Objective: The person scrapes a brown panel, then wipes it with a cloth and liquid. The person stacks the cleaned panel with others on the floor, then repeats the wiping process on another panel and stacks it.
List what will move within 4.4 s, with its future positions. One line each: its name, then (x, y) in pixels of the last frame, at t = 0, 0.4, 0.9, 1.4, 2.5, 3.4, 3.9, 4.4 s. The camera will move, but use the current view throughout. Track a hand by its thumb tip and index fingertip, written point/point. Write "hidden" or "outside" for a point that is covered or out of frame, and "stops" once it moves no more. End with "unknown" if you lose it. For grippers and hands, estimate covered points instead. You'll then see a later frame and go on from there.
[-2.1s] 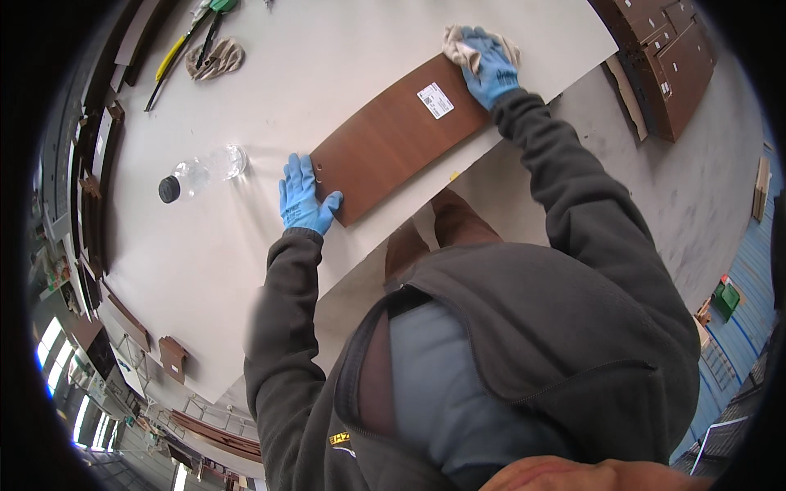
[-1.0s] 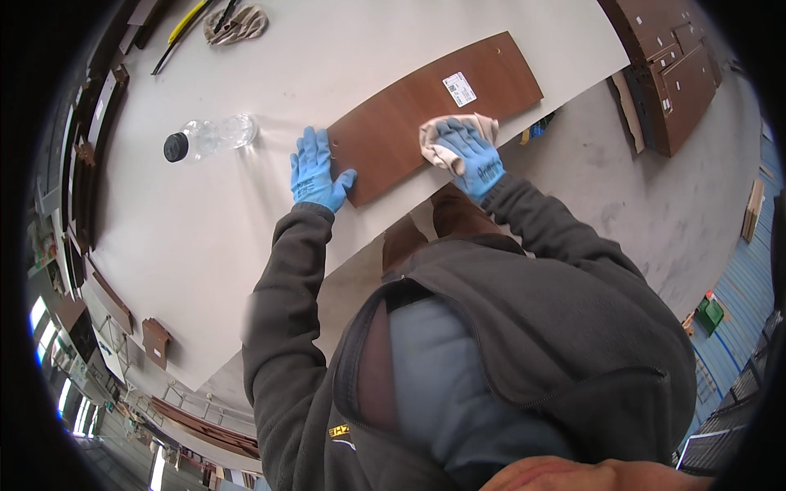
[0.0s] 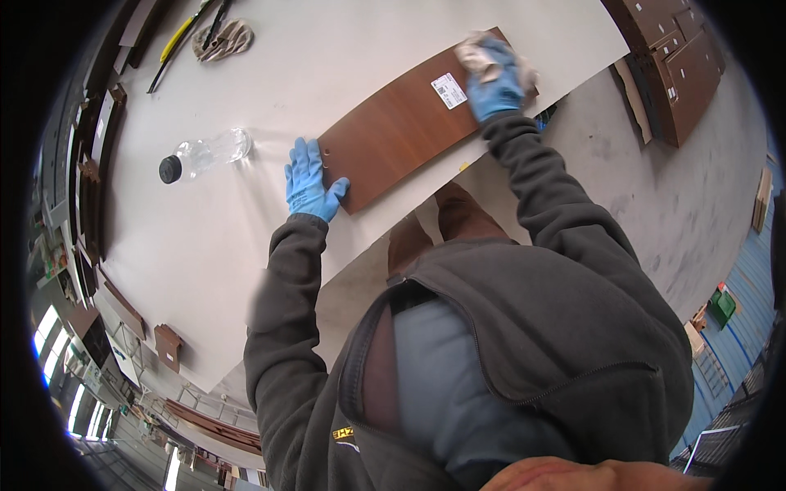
brown wooden panel with white label: hidden (417, 119) (409, 123) (412, 117) (461, 128) (438, 138) (437, 135) (439, 129)
beige wiping cloth: (493, 61) (406, 85) (526, 87) (537, 72) (595, 49) (520, 79) (584, 32) (403, 174)
right hand: (475, 61)/(476, 48) (388, 94)/(382, 85) (513, 95)/(508, 81) (527, 72)/(525, 63) (583, 55)/(584, 51) (501, 89)/(503, 66) (578, 39)/(579, 36) (403, 166)/(391, 155)

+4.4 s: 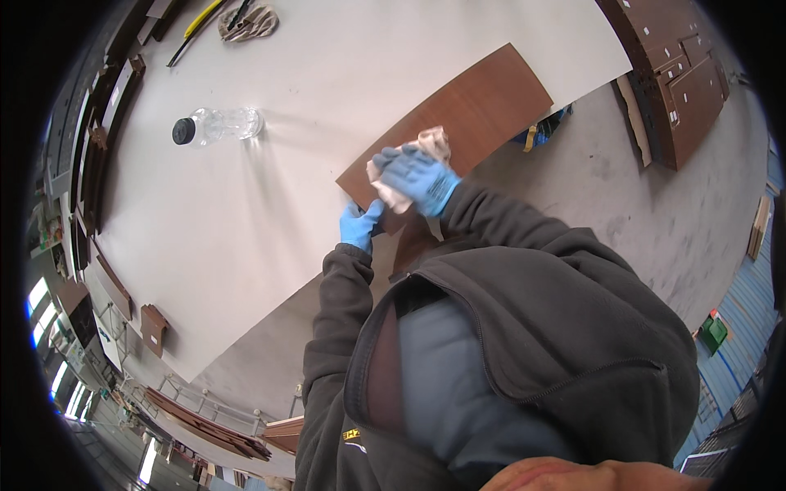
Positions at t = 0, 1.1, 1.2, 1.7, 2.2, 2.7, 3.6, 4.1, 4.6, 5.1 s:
brown wooden panel with white label: (445, 129) (439, 136) (442, 136) (437, 137) (447, 130) (448, 136) (442, 148) (444, 140) stops
beige wiping cloth: (407, 167) (483, 128) (533, 87) (521, 55) (386, 134) (367, 174) (401, 212) (400, 205) (433, 125) (412, 209)
left hand: (378, 198)/(374, 193) (379, 198)/(375, 192) (378, 197)/(375, 191) (380, 198)/(375, 191) (382, 195)/(378, 189) (384, 193)/(379, 185) (349, 185)/(377, 179) (361, 181)/(380, 181) (351, 184)/(375, 181) (356, 185)/(378, 183)
right hand: (407, 159)/(397, 147) (470, 129)/(463, 120) (510, 90)/(506, 82) (503, 53)/(506, 44) (375, 167)/(357, 149) (371, 186)/(352, 176) (403, 230)/(381, 222) (396, 217)/(388, 208) (419, 139)/(411, 119) (411, 231)/(392, 220)

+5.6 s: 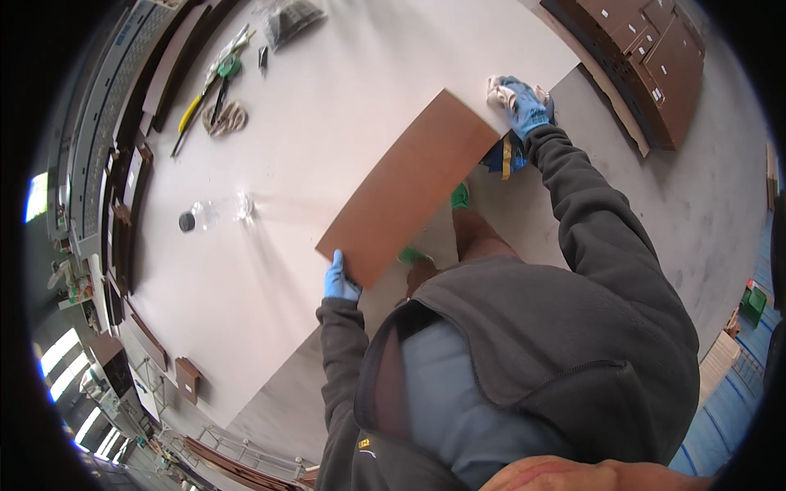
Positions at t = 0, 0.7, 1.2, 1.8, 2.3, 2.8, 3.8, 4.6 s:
brown wooden panel with white label: (403, 184) (493, 124) (671, 201) (712, 186) (730, 189) (740, 170) (731, 107) (714, 67)
beige wiping cloth: (515, 96) (524, 66) (524, 66) (524, 66) hidden hidden hidden hidden
left hand: (337, 252)/(348, 245) (283, 204)/(266, 136) (708, 146)/(714, 136) (713, 142)/(709, 156) (728, 167)/(728, 168) (737, 157)/(737, 158) (725, 104)/(724, 102) (712, 63)/(711, 62)
right hand: (505, 99)/(498, 84) (582, 122)/(562, 113) (671, 241)/(658, 229) (712, 227)/(708, 231) (737, 237)/(731, 230) (742, 207)/(740, 204) (742, 131)/(740, 130) (725, 89)/(724, 90)

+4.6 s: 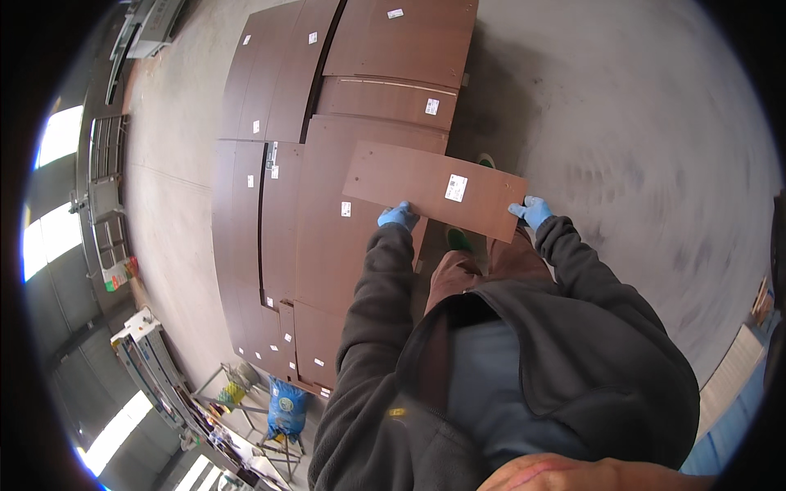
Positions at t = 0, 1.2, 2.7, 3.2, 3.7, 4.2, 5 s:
brown wooden panel with white label: (434, 187) (404, 116) (403, 121) (402, 118) (404, 107) (403, 111) (401, 114)
left hand: (406, 205)/(403, 205) (383, 121)/(371, 119) (396, 130)/(372, 115) (404, 124)/(372, 113) (404, 114)/(374, 102) (402, 119)/(373, 107) (374, 113)/(348, 105)
right hand: (509, 205)/(512, 202) (464, 132)/(472, 134) (451, 163)/(460, 165) (455, 141)/(461, 148) (460, 126)/(465, 132) (458, 131)/(465, 136) (457, 138)/(465, 143)

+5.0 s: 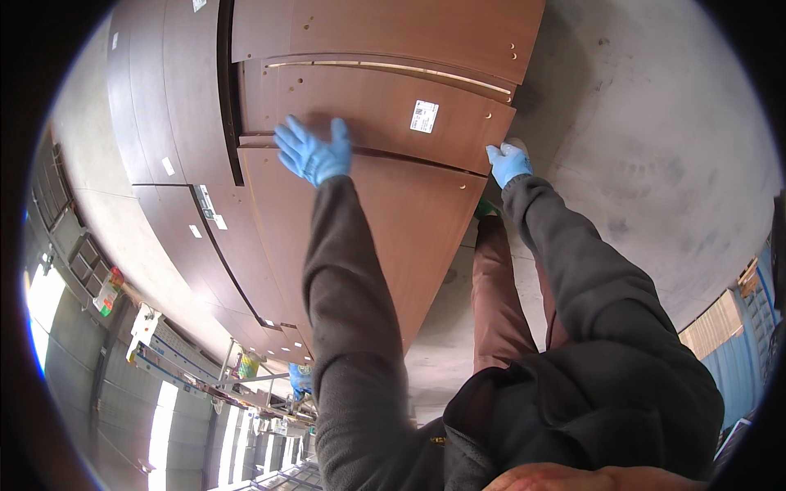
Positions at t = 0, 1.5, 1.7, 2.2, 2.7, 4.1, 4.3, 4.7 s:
brown wooden panel with white label: (392, 113) (386, 117) (385, 117) (387, 115) (387, 111) (319, 348) stops
left hand: (342, 121)/(291, 116) (329, 130)/(281, 127) (351, 131)/(304, 118) (417, 160)/(376, 127) (417, 160)/(376, 127) (547, 357)/(546, 349) (545, 364)/(545, 356) (512, 390)/(513, 383)
right hand: (486, 148)/(495, 150) (477, 180)/(484, 177) (476, 178)/(483, 178) (476, 172)/(479, 175) (473, 174)/(478, 178) (539, 286)/(545, 265) (512, 325)/(515, 308) (479, 347)/(480, 338)

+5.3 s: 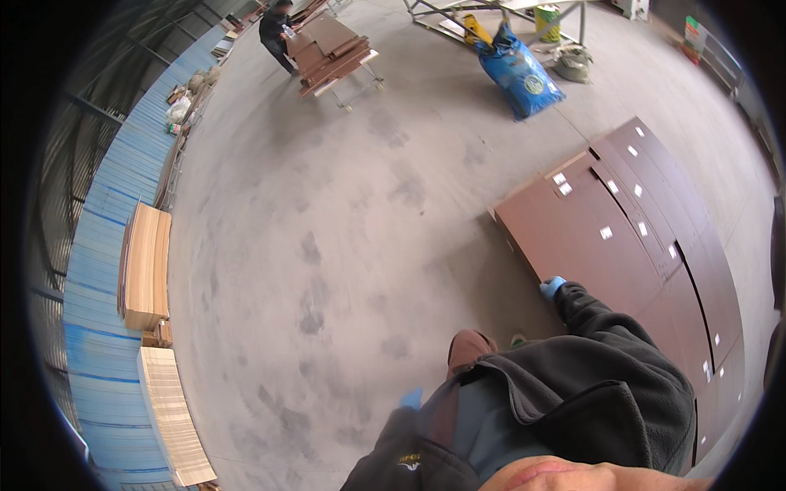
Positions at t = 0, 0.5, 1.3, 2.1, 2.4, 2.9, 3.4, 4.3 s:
left hand: (431, 394)/(427, 385) (375, 249)/(375, 257) (368, 141)/(369, 149) (338, 96)/(338, 100) (334, 93)/(334, 96) (342, 82)/(341, 85) (394, 48)/(394, 52) (489, 32)/(493, 36)
right hand: (539, 287)/(542, 289) (494, 221)/(497, 227) (438, 88)/(444, 90) (404, 74)/(409, 79) (386, 59)/(391, 62) (389, 65)/(392, 71) (438, 57)/(442, 62) (464, 72)/(463, 76)

